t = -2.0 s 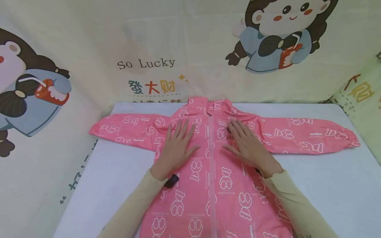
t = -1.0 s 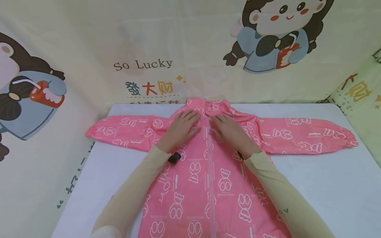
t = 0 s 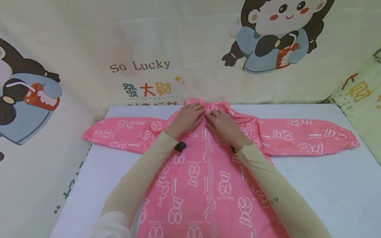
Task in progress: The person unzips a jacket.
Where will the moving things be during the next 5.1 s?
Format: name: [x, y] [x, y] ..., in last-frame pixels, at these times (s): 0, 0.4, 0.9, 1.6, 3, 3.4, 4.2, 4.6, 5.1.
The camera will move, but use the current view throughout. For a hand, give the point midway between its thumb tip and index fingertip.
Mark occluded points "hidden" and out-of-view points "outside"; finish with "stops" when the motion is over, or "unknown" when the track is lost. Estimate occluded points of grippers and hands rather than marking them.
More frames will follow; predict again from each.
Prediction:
right hand: [205, 120] [204, 121] [206, 119] [205, 118] [207, 120] [208, 124] [209, 130] [208, 134] [208, 138]

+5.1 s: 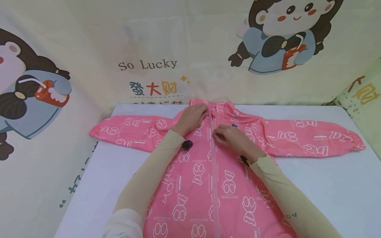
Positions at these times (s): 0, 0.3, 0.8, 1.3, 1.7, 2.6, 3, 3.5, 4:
right hand: [213, 137] [213, 140] [213, 145] [214, 151] [214, 156] [215, 171] [215, 176] [214, 177] [214, 182]

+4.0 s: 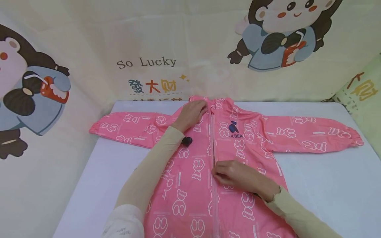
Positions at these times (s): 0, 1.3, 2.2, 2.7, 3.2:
right hand: [214, 179] [215, 205] [218, 228] unknown

